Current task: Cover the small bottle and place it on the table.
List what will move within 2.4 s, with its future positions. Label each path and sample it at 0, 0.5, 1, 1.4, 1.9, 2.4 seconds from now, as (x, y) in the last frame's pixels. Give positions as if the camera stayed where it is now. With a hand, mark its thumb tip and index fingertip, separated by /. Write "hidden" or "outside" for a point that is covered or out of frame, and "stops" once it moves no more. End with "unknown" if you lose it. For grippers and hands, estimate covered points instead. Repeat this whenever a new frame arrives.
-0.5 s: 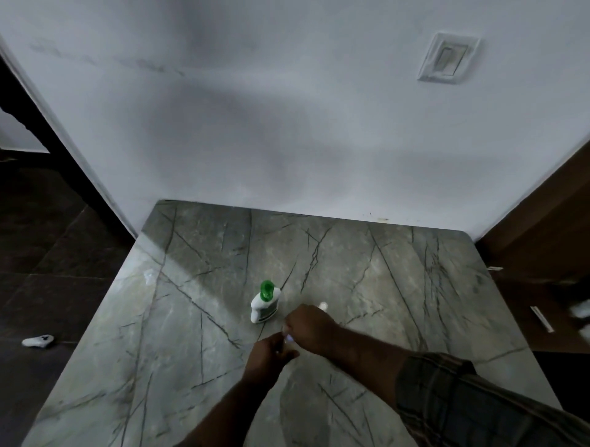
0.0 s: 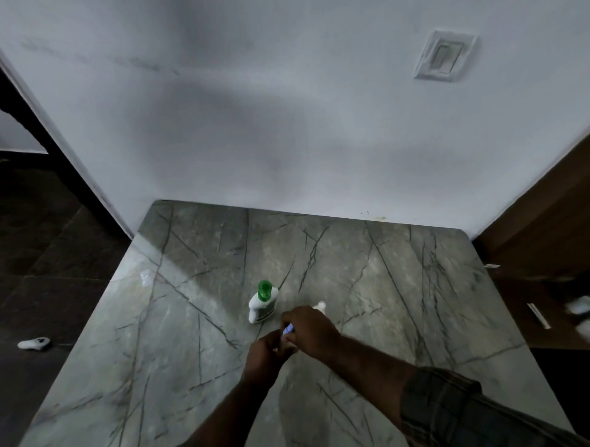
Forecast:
blue bottle cap: (289, 329) (289, 332) (290, 334) (291, 336) (304, 335) (329, 333)
small bottle: (281, 345) (278, 347) (281, 345) (283, 346) (297, 349) (321, 345)
left hand: (296, 349)/(296, 341) (299, 350)/(297, 340) (298, 353)/(297, 340) (302, 351)/(301, 341) (309, 350)/(307, 343) (328, 347)/(325, 345)
right hand: (285, 331)/(288, 326) (279, 327)/(298, 322) (282, 331)/(299, 325) (289, 337)/(296, 315) (299, 336)/(303, 333) (318, 336)/(324, 335)

